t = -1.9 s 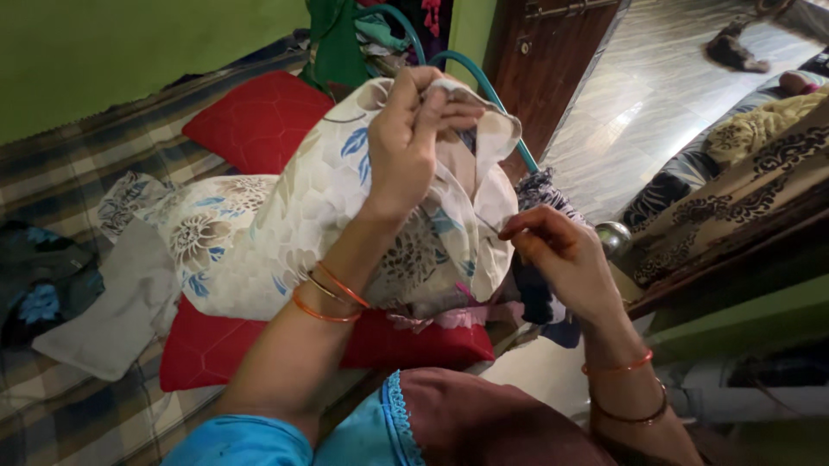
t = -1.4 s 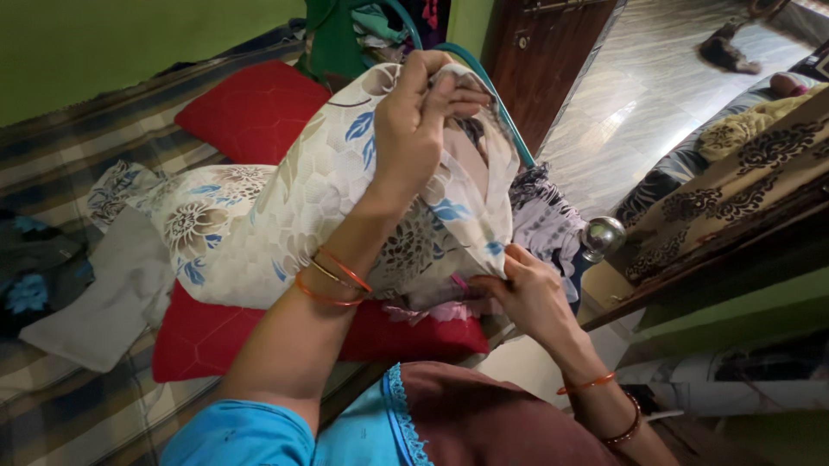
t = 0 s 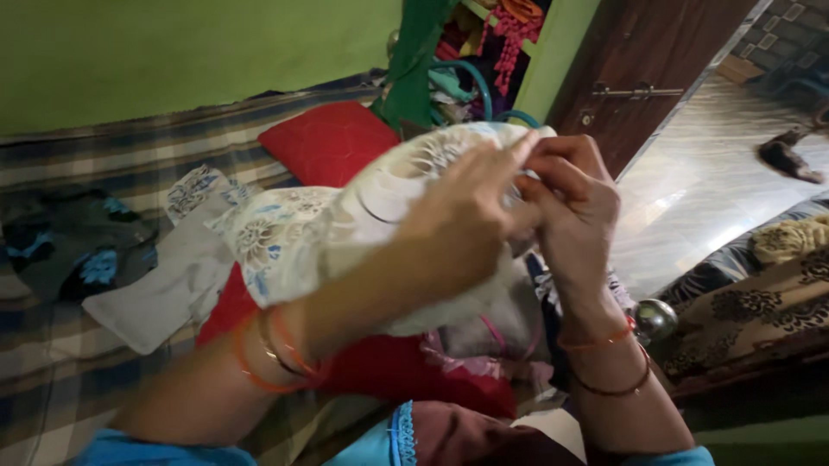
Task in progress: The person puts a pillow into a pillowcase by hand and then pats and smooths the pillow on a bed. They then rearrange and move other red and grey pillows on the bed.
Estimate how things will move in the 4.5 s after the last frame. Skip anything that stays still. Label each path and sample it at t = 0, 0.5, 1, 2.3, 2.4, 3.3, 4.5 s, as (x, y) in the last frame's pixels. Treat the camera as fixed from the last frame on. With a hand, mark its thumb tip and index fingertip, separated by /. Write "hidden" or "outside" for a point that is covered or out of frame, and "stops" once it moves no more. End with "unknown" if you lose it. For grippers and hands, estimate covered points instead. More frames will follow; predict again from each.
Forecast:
pillow in white floral pillowcase: (369, 233) (409, 270) (422, 302) (367, 243) (364, 243) (344, 242) (344, 238)
left hand: (527, 233)/(529, 235) (635, 348)/(653, 332) (550, 403)/(584, 342) (412, 136)/(399, 111) (415, 137)/(402, 113) (433, 223)/(429, 200) (430, 230)/(429, 204)
right hand: (519, 176)/(513, 162) (609, 287)/(606, 268) (597, 294)/(560, 278) (474, 265)/(489, 239) (474, 270)/(488, 242) (465, 254)/(480, 230) (423, 326)/(415, 283)

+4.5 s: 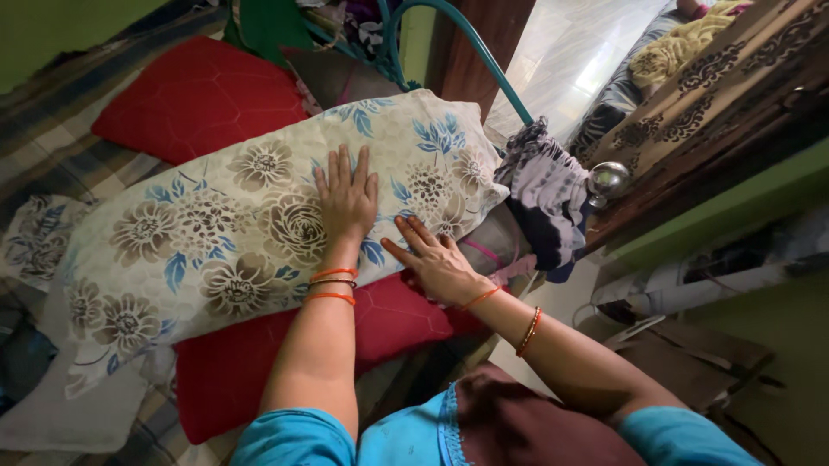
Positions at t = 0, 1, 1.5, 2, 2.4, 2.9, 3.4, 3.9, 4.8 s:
pillow in white floral pillowcase: (282, 223) (303, 204) (324, 225) (331, 224) (327, 220) (318, 226) (313, 218) stops
left hand: (375, 176)/(363, 146) (359, 179)/(357, 160) (338, 171)/(324, 151) (219, 264)/(193, 256) (155, 394)/(156, 402) (90, 389)/(106, 387) (266, 198)/(250, 190) (296, 222)/(271, 200) (296, 228)/(273, 203)
right hand: (409, 281)/(384, 241) (391, 136)/(392, 114) (403, 141)/(401, 122) (409, 137)/(406, 124) (407, 133)/(403, 121) (407, 134)/(403, 120) (402, 125)/(400, 113) (354, 250)/(335, 216) (390, 171)/(382, 145)

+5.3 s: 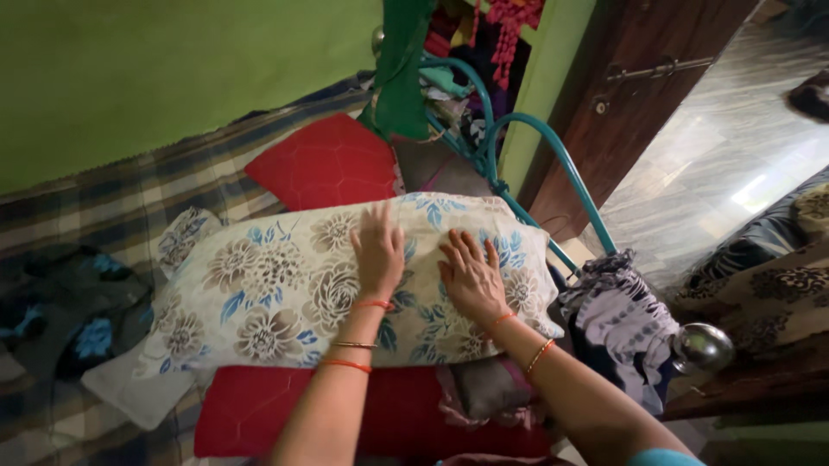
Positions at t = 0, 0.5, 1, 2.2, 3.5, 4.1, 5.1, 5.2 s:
pillow in white floral pillowcase: (350, 285) (346, 284) (347, 284) (347, 279) (386, 280) (394, 297) (415, 301) (419, 303)
left hand: (401, 230)/(386, 204) (397, 251)/(388, 229) (394, 250)/(387, 228) (394, 254)/(389, 232) (377, 237)/(362, 209) (372, 263)/(354, 210) (399, 331)/(402, 327) (401, 343)/(408, 336)
right hand: (442, 264)/(443, 243) (431, 266)/(435, 242) (415, 252)/(421, 222) (393, 197)/(397, 193) (394, 249)/(415, 226) (416, 230)/(440, 209) (431, 313)/(443, 293) (417, 331)/(423, 302)

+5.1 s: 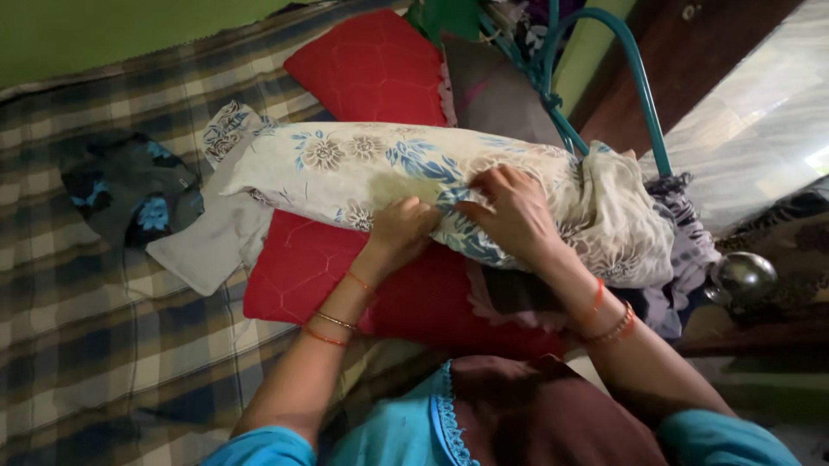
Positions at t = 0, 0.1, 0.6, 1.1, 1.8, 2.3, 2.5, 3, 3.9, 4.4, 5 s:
pillow in white floral pillowcase: (447, 194) (450, 197) (427, 202) (426, 213) (438, 224) (444, 218) (450, 214) (446, 211) (451, 233) (445, 212) (478, 232)
left hand: (425, 225)/(429, 221) (425, 237)/(433, 232) (467, 178)/(456, 151) (472, 221)/(462, 207) (469, 265)/(466, 226) (480, 257)/(473, 222) (487, 260)/(478, 225) (455, 259)/(459, 259) (557, 290)/(580, 264) (586, 325)/(608, 294) (627, 328)/(642, 327)
right hand: (462, 203)/(477, 188) (446, 217)/(456, 192) (469, 203)/(481, 177) (556, 217)/(567, 207) (584, 368)/(579, 362) (627, 196)/(619, 213) (612, 174)/(598, 180) (577, 322)/(586, 318) (647, 217)/(628, 230) (633, 270)/(639, 276) (648, 189)/(641, 183)

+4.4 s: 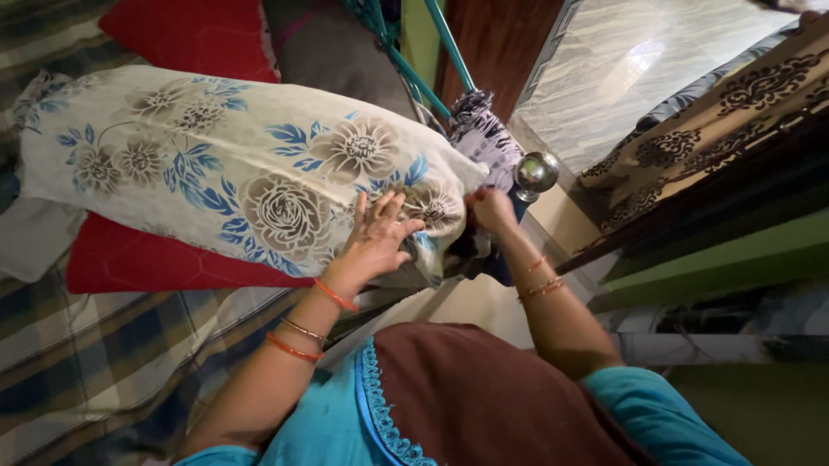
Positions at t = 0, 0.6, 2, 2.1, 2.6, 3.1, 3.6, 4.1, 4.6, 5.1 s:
pillow in white floral pillowcase: (253, 171) (254, 186) (264, 194) (257, 189) (203, 183) (224, 179) (232, 185) (231, 186) (230, 176) (238, 180)
left hand: (405, 258)/(419, 225) (431, 253)/(442, 250) (102, 180)/(115, 174) (94, 175)/(107, 169) (131, 145)/(134, 124) (274, 189)/(261, 147) (278, 188)/(266, 147) (271, 146)/(266, 153) (269, 147)/(264, 156) (265, 149)/(261, 157)
right hand: (467, 198)/(474, 202) (402, 114)/(400, 109) (189, 224)/(171, 178) (191, 216)/(180, 169) (381, 194)/(412, 177) (258, 164)/(259, 139) (410, 167)/(431, 159) (306, 204)/(301, 173) (335, 172)/(338, 149) (404, 152)/(418, 141)

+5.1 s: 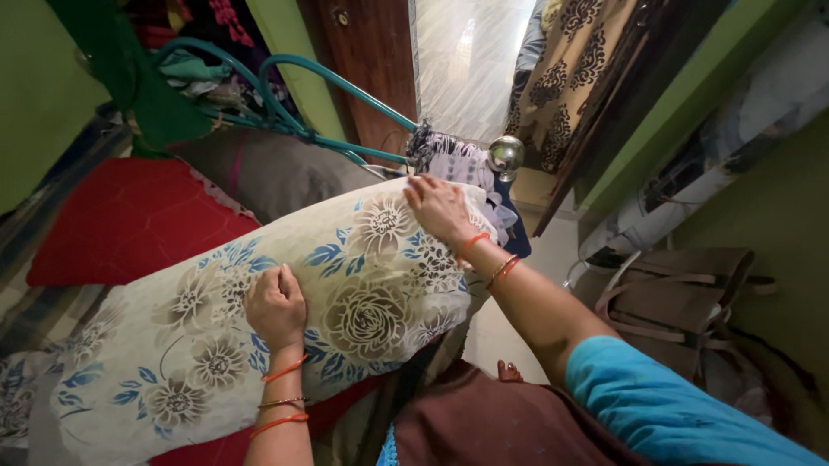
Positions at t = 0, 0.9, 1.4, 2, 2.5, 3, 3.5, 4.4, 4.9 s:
pillow in white floral pillowcase: (278, 311) (285, 313) (285, 305) (286, 292) (297, 295) (281, 297) (279, 297) (279, 283) (281, 282)
left hand: (286, 268)/(285, 277) (284, 269)/(266, 251) (285, 289)/(263, 267) (288, 303)/(268, 280) (292, 295)/(274, 275) (283, 305)/(268, 289) (282, 302)/(271, 290) (306, 248)/(289, 233) (310, 276)/(297, 270)
right hand: (402, 195)/(404, 180) (363, 256)/(350, 230) (370, 253)/(354, 229) (357, 257)/(329, 232) (284, 256)/(265, 235) (279, 235)/(273, 228) (281, 233)/(278, 228) (288, 226)/(282, 226) (235, 265)/(210, 256)

